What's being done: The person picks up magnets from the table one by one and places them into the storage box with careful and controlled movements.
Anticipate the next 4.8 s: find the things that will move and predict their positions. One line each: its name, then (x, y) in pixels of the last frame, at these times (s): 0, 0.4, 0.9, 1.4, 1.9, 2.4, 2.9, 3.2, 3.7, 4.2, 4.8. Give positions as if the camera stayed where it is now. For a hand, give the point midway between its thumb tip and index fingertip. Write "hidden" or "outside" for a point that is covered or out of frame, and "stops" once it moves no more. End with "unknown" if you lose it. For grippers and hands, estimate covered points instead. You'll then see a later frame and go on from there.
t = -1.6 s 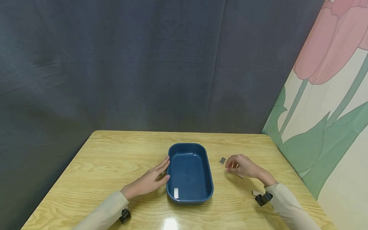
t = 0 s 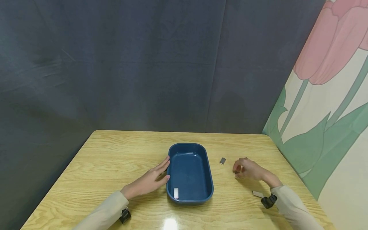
long silver rectangular magnet: (240, 176) (240, 176) (239, 175) (238, 174) (238, 174) (240, 175) (239, 175) (239, 175) (239, 175) (237, 172) (235, 169)
right hand: (239, 174) (239, 175) (239, 174) (239, 174) (239, 174) (239, 174) (238, 174) (238, 174) (238, 173) (237, 170) (235, 167)

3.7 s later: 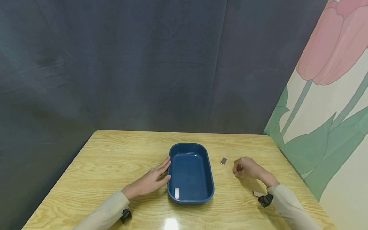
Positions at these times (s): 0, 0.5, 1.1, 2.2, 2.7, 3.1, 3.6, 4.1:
long silver rectangular magnet: (240, 176) (238, 173) (236, 170) (231, 164) (227, 162) (224, 161) (219, 161) (215, 161)
right hand: (239, 174) (238, 171) (236, 167) (230, 161) (228, 158) (226, 158) (222, 157) (217, 158)

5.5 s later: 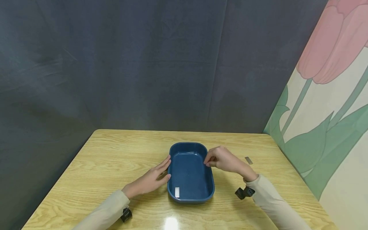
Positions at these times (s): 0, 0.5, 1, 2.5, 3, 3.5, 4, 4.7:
long silver rectangular magnet: (208, 165) (207, 168) hidden hidden hidden (203, 186) (203, 190) (204, 192)
right hand: (209, 165) (209, 167) (208, 169) (206, 177) (206, 181) (205, 182) (204, 186) (204, 186)

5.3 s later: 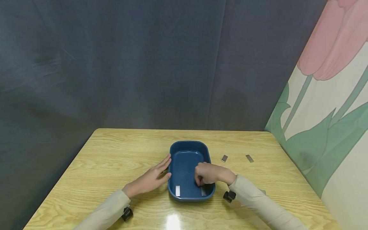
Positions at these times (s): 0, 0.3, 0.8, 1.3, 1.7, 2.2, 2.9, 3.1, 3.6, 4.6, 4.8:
right hand: (204, 184) (204, 183) (203, 183) (203, 184) (203, 184) (203, 182) (206, 179) (206, 178) (208, 177) stops

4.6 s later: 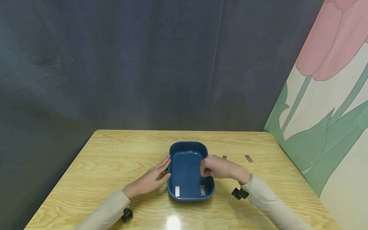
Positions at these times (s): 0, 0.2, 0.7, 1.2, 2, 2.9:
right hand: (207, 175) (208, 175) (210, 174) (212, 173) (214, 172) (220, 172)

